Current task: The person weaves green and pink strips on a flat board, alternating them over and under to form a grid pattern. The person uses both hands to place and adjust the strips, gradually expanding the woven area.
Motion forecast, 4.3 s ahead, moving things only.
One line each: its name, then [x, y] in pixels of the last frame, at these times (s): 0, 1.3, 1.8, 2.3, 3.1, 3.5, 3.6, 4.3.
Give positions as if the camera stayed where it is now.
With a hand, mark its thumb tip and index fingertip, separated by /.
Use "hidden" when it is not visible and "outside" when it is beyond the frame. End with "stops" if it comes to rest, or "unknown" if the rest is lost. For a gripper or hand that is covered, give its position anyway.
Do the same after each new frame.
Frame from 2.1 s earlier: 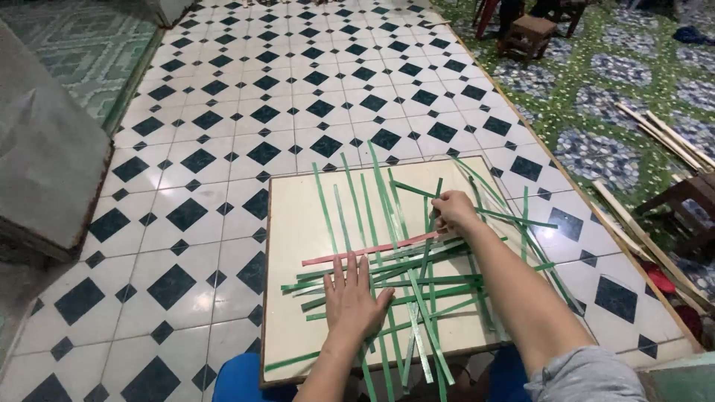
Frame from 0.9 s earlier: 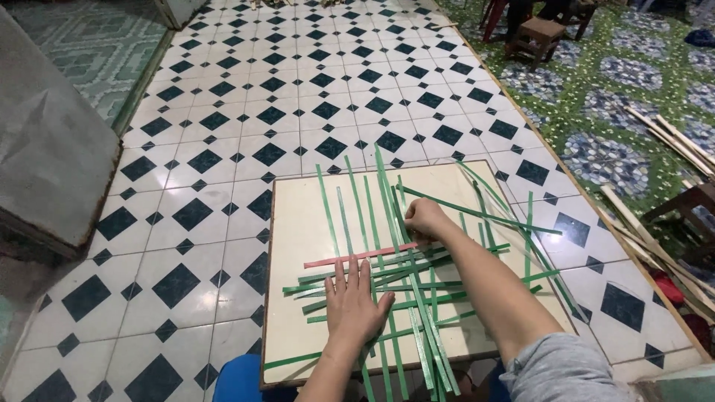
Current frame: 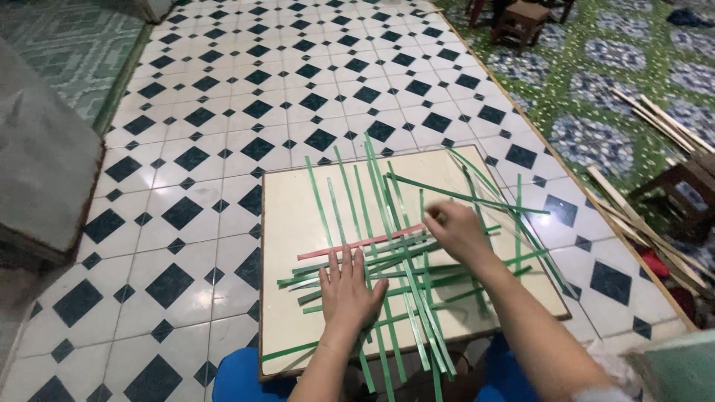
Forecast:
green plastic strip: [428, 285] [446, 292] [445, 292] [443, 287] [448, 295] stops
left hand: [386, 277]/[358, 249] [389, 278]/[360, 247] [388, 277]/[362, 246] [457, 341]/[457, 306] [457, 330]/[444, 289] [416, 315]/[389, 273] stops
right hand: [424, 217]/[423, 215] [472, 375]/[471, 388] [482, 372]/[491, 394] [468, 349]/[475, 369] [501, 304]/[496, 313] [417, 254]/[413, 252] stops

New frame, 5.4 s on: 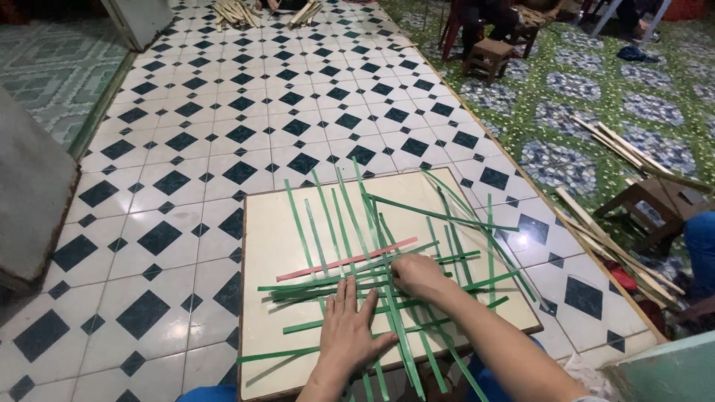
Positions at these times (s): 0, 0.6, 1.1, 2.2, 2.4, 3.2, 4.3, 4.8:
translucent white strip: hidden hidden [477, 221] [448, 238] [505, 240] [394, 257] [401, 195] [390, 201]
dark green plastic strip: [442, 217] [442, 217] [442, 217] [423, 235] [409, 235] stops
left hand: [400, 333]/[374, 288] [395, 333]/[372, 289] [394, 331]/[370, 288] [396, 333]/[374, 288] [397, 332]/[375, 288] [391, 322]/[369, 284] [392, 314]/[368, 279] [392, 311]/[367, 277]
right hand: [397, 279]/[400, 279] [427, 235]/[423, 231] [491, 225]/[485, 226] [513, 270]/[511, 270] [547, 284]/[544, 290] [418, 269]/[405, 262] [411, 200]/[404, 202] [392, 203]/[385, 203]

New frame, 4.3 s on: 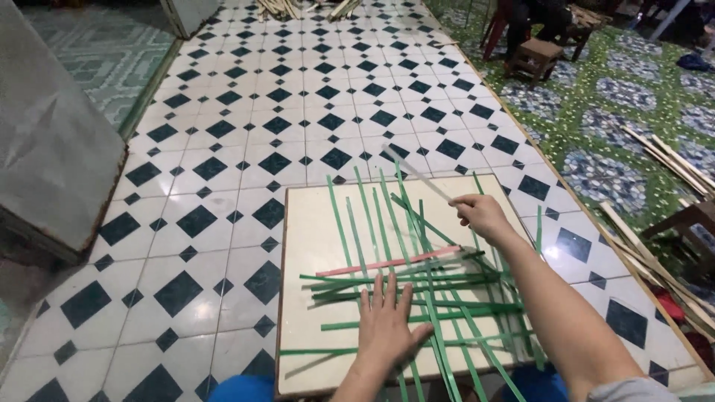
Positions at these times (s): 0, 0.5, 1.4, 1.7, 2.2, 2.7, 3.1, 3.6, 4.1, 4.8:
translucent white strip: [447, 199] [432, 204] [430, 249] [434, 247] [474, 236] [475, 252] [465, 247] [450, 252] hidden hidden
right hand: [457, 205]/[449, 206] [435, 207]/[427, 206] [388, 250]/[384, 240] [376, 266]/[370, 248] [422, 245]/[408, 238] [410, 249]/[402, 256] [393, 252]/[393, 248] [386, 265]/[383, 264] [381, 255]/[385, 255] [355, 262]/[358, 261]

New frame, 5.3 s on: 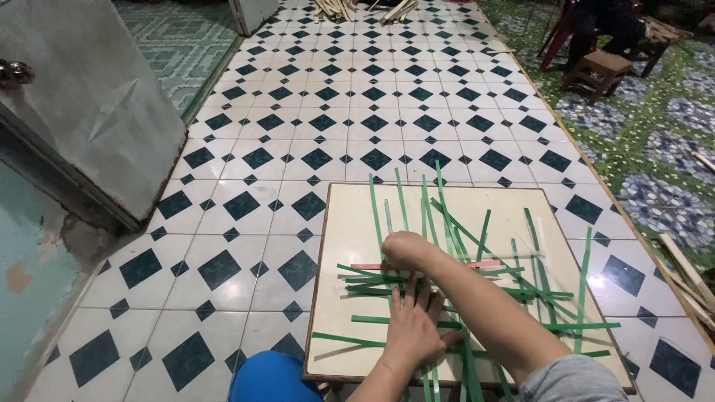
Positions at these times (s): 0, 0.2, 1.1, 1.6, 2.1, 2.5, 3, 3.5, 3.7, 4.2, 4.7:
translucent white strip: hidden hidden hidden hidden [471, 254] [438, 256] [436, 258] [425, 256] stops
long green plastic strip: [383, 271] [383, 271] [383, 271] [383, 271] [383, 271] [383, 271] [383, 271] [371, 261] [375, 271] [377, 275] [375, 278]
left hand: [465, 330]/[441, 285] [462, 331]/[442, 286] [465, 331]/[442, 289] [468, 335]/[448, 290] [471, 336]/[449, 289] [462, 326]/[441, 289] [458, 323]/[439, 283] [383, 237]/[374, 223] [386, 247]/[383, 241] [377, 360]/[366, 330] [377, 389]/[367, 367]
right hand: [381, 268]/[394, 264] [388, 261]/[386, 263] [428, 258]/[428, 259] [392, 263]/[396, 263] [515, 251]/[509, 249] [492, 253]/[484, 256] [490, 248]/[483, 242] [460, 270]/[457, 263] [461, 270]/[459, 265] [456, 328]/[451, 310] [406, 332]/[397, 307]

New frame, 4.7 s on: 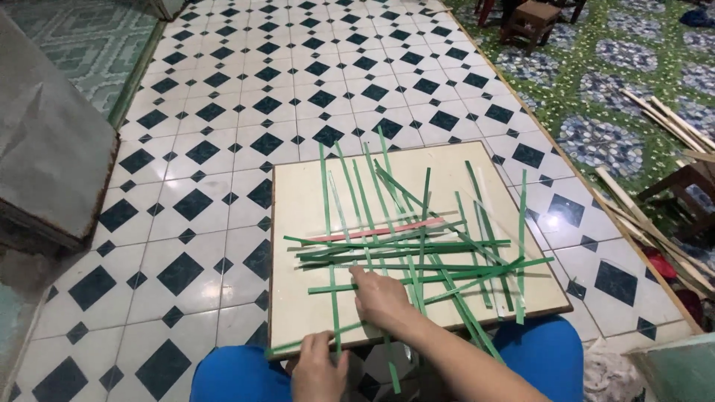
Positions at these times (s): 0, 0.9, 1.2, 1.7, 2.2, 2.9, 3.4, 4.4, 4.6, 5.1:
green plastic strip: [454, 294] [454, 294] [454, 294] [454, 294] [454, 294] [454, 294] [469, 293] [455, 288] stops
long green plastic strip: [402, 310] [402, 310] [402, 310] [402, 310] [418, 330] [402, 305] [389, 305] stops
green plastic strip: [421, 259] [421, 259] [421, 259] [425, 263] [436, 255] stops
left hand: [347, 355]/[334, 337] [378, 331]/[372, 327] [423, 328]/[408, 314] [400, 332]/[419, 312] [414, 337]/[416, 319] [392, 310]/[396, 301] [440, 317]/[443, 289] [449, 342]/[452, 298] [448, 339]/[449, 298] [443, 336]/[444, 303]
right hand: [366, 297]/[355, 275] [414, 297]/[422, 288] [424, 304]/[425, 290] [421, 369]/[421, 367] [486, 340]/[485, 329] [475, 285]/[470, 284] [491, 338]/[488, 323] [464, 355]/[471, 368] [481, 309]/[483, 311] [428, 242]/[432, 255]

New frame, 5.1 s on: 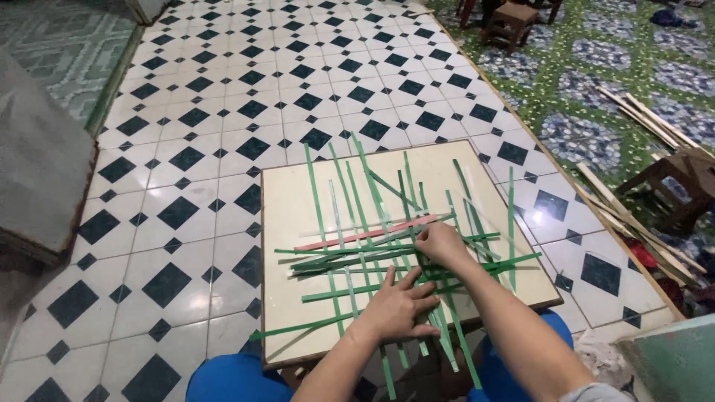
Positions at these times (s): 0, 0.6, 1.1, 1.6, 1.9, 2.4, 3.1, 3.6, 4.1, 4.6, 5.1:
translucent white strip: [483, 208] [483, 208] [483, 208] [483, 208] [487, 214] [507, 200] [428, 179] [422, 176] [431, 172] [415, 163] [380, 160]
left hand: [437, 334]/[437, 302] [435, 332]/[436, 298] [435, 331]/[435, 301] [440, 329]/[434, 303] [440, 328]/[431, 308] [439, 315]/[436, 288] [425, 299]/[408, 258] [425, 297]/[408, 258] [425, 288]/[409, 254] [444, 316]/[442, 283] [450, 314]/[447, 287]
right hand: [418, 242]/[423, 254] [420, 210]/[417, 214] [423, 198]/[422, 201] [512, 261]/[510, 258] [493, 231]/[495, 225] [515, 203]/[514, 203] [439, 187]/[431, 184] [421, 185]/[421, 182] [430, 187]/[430, 181] [417, 171]/[413, 168] [389, 171]/[390, 174]

